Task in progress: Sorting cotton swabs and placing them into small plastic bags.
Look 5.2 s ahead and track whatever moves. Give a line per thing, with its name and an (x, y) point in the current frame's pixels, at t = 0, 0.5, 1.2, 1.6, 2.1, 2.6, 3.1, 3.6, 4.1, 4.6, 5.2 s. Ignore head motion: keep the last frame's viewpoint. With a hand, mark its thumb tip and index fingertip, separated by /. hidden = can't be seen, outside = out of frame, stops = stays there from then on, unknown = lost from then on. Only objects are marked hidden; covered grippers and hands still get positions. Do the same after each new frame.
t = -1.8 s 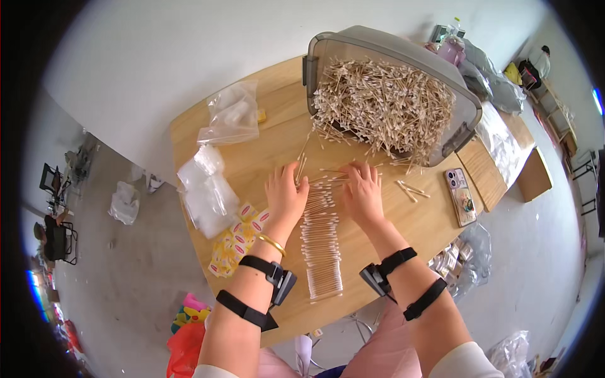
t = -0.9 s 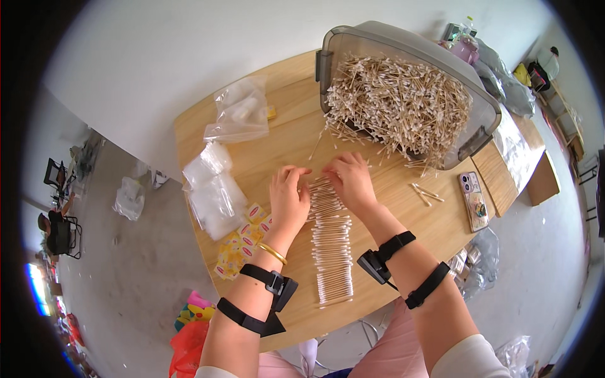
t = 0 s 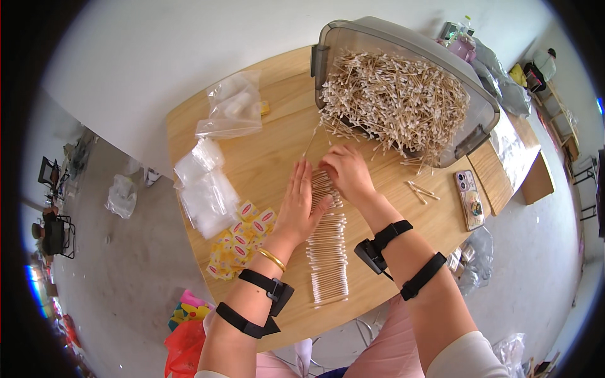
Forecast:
long row of cotton swabs: (327, 238) (325, 236) (322, 232) (321, 231) (320, 231) (323, 230) (319, 226) (320, 228) stops
left hand: (332, 197)/(308, 163) (319, 170)/(298, 151) (343, 203)/(313, 167) (348, 224)/(326, 183) unknown
right hand: (330, 166)/(328, 164) (320, 161)/(313, 152) (356, 207)/(371, 179) (353, 207)/(370, 178) (326, 207)/(334, 178) (362, 211)/(378, 187) (358, 225)/(378, 199) unknown

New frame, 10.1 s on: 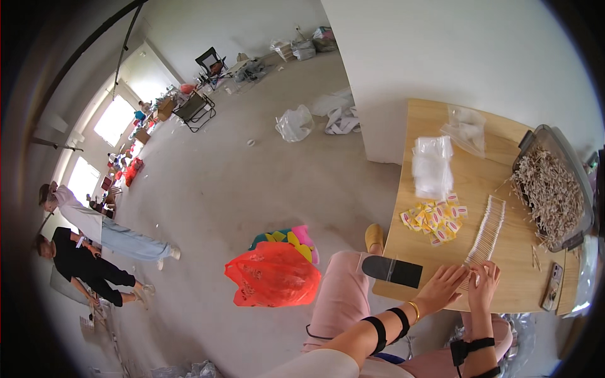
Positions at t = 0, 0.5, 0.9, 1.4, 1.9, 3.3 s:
left hand: (460, 294)/(468, 271) (452, 291)/(460, 268) (451, 291)/(460, 267) (450, 291)/(459, 268) (457, 290)/(466, 266) (446, 294)/(449, 261)
right hand: (477, 276)/(475, 269) (473, 275)/(471, 265) (470, 273)/(467, 264) (472, 273)/(470, 265) (469, 293)/(478, 277) (451, 293)/(475, 272)

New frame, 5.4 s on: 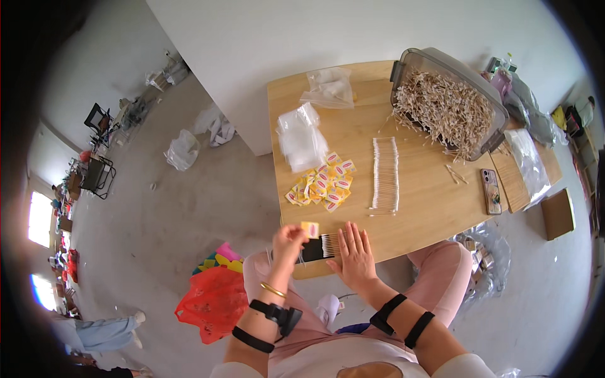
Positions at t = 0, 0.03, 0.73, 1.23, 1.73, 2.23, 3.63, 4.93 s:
small bunch of cotton swabs: (337, 245) (337, 245) (336, 248) (337, 248) (335, 247) (324, 248) (295, 253) (287, 257)
yellow and pink label card: (310, 230) (314, 235) hidden hidden (332, 244) (319, 244) (293, 252) (285, 255)
small clear plastic bag: (281, 254) (281, 254) (281, 254) (283, 254) (289, 249) (290, 250) (290, 252) (298, 251)
left hand: (303, 228)/(299, 226) (308, 235)/(306, 234) (330, 241)/(322, 233) (331, 247)/(324, 235) (301, 251)/(292, 253) (302, 250)/(295, 251) (299, 254)/(291, 248) (282, 241)/(285, 240)
right hand: (328, 262)/(341, 230) (328, 262)/(341, 230) (327, 260)/(339, 229) (327, 260)/(339, 229) (328, 259)/(340, 228) (315, 260)/(329, 229) (303, 268)/(315, 233) (301, 269)/(310, 233)

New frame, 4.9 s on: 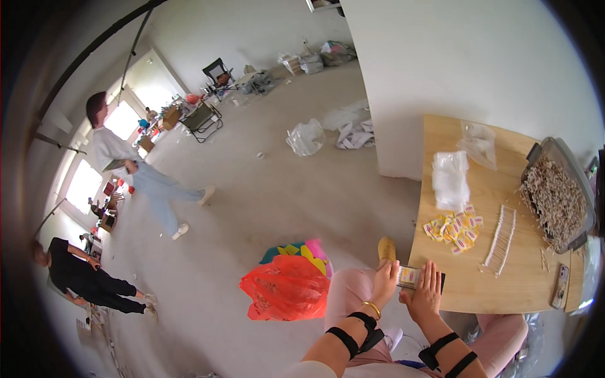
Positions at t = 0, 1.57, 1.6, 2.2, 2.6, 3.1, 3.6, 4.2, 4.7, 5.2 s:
left hand: (396, 262)/(396, 263) (468, 289)/(477, 264) (467, 290)/(477, 264) (467, 292)/(476, 267) (479, 289)/(487, 264) (481, 289)/(487, 267) (469, 295)/(476, 269) stops
right hand: (401, 294)/(426, 266) (483, 274)/(486, 273) (483, 274)/(486, 272) (485, 267)/(493, 256) (490, 269)/(492, 261) (492, 272)/(492, 265) (493, 274)/(497, 261) (486, 271)/(483, 265) (479, 289)/(495, 271) (480, 293)/(499, 275)

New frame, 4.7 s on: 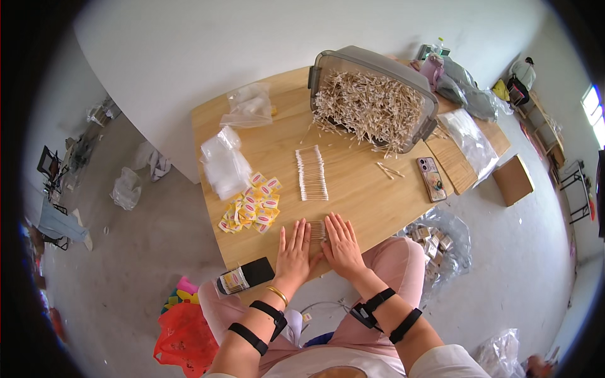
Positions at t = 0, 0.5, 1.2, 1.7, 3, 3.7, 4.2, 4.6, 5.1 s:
small bunch of cotton swabs: (316, 232) (318, 230) (318, 233) (311, 234) (309, 234) (292, 250) (263, 268) (252, 272) (247, 276)
right hand: (323, 243)/(329, 217) (328, 245)/(336, 218) (323, 252)/(334, 219) (316, 244)/(321, 220) (310, 251)/(324, 219) (288, 267)/(296, 231) (267, 282)/(264, 253) (255, 290)/(252, 257) (256, 292)/(256, 256)

